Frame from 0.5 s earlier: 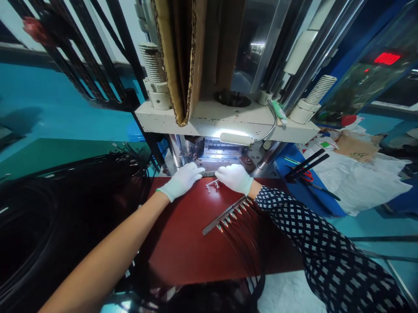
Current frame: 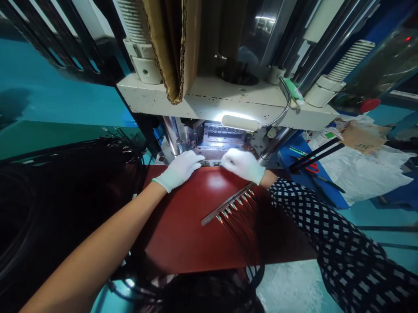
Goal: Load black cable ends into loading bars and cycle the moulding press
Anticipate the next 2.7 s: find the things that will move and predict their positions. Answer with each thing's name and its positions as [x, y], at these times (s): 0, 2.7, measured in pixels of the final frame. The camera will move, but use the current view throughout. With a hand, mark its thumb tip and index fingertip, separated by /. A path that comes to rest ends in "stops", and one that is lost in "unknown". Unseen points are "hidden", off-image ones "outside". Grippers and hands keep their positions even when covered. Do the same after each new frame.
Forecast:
metal loading bar: [227, 204] [242, 192]
metal loading bar: [211, 163] [220, 168]
bunch of black cables: [246, 239] [255, 238]
left hand: [200, 163]/[203, 159] [236, 200]/[231, 197]
right hand: [223, 164]/[222, 163] [325, 224]/[317, 211]

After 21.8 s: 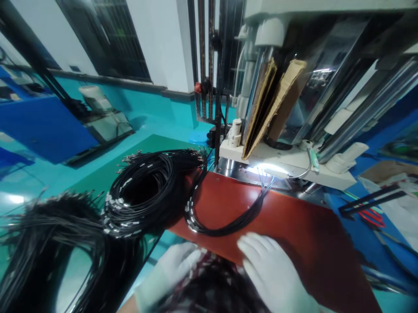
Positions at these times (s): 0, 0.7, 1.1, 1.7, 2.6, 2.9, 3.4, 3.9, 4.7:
metal loading bar: [248, 183] [248, 183] [248, 183] [248, 183] [248, 183] [251, 188] [230, 194] [243, 222] [246, 215]
bunch of black cables: hidden [145, 159] [145, 156] [103, 167] [267, 272] [272, 281] [269, 285] [263, 285] [247, 278]
left hand: [202, 252]/[196, 273] [149, 162]/[143, 161] [150, 156]/[147, 160] [116, 188]/[104, 198] [224, 287]/[224, 279] [252, 191]/[250, 186] [229, 197]/[225, 196] [246, 214]/[246, 233] [250, 215]/[245, 226]
right hand: [238, 250]/[229, 236] [227, 232]/[215, 226] [227, 234]/[215, 227] [231, 247]/[227, 215] [299, 226]/[293, 222] [284, 227]/[280, 229] [275, 231]/[267, 236] [251, 236]/[247, 249] [239, 242]/[240, 253]

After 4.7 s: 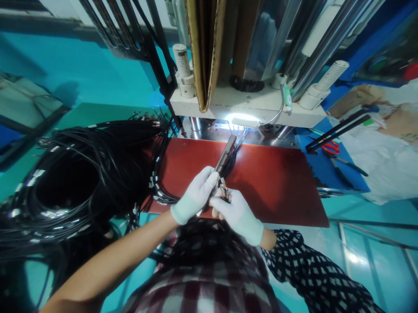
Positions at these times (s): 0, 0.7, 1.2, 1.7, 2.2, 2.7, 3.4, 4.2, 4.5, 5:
metal loading bar: [216, 172] [208, 174] [212, 177] [216, 174] [204, 171] [203, 171] [200, 171] [205, 176] [208, 176] [201, 172]
bunch of black cables: [221, 228] [224, 227] [223, 227] [223, 228] [224, 227] [221, 227] [217, 225] [215, 220] [217, 220] [218, 212]
left hand: [219, 172]/[216, 184] [209, 171]/[209, 185] [212, 174]/[210, 187] [217, 176]/[214, 184] [205, 171]/[205, 184] [203, 171]/[203, 183] [200, 171]/[201, 182] [206, 175]/[204, 187] [210, 178]/[207, 185] [201, 171]/[201, 181]
right hand: [212, 199]/[213, 209] [231, 190]/[220, 191] [210, 198]/[217, 206] [210, 197]/[215, 201] [224, 195]/[218, 192] [221, 201]/[222, 195] [216, 204]/[211, 194] [206, 190]/[209, 197] [206, 189]/[209, 193] [219, 182]/[214, 181]

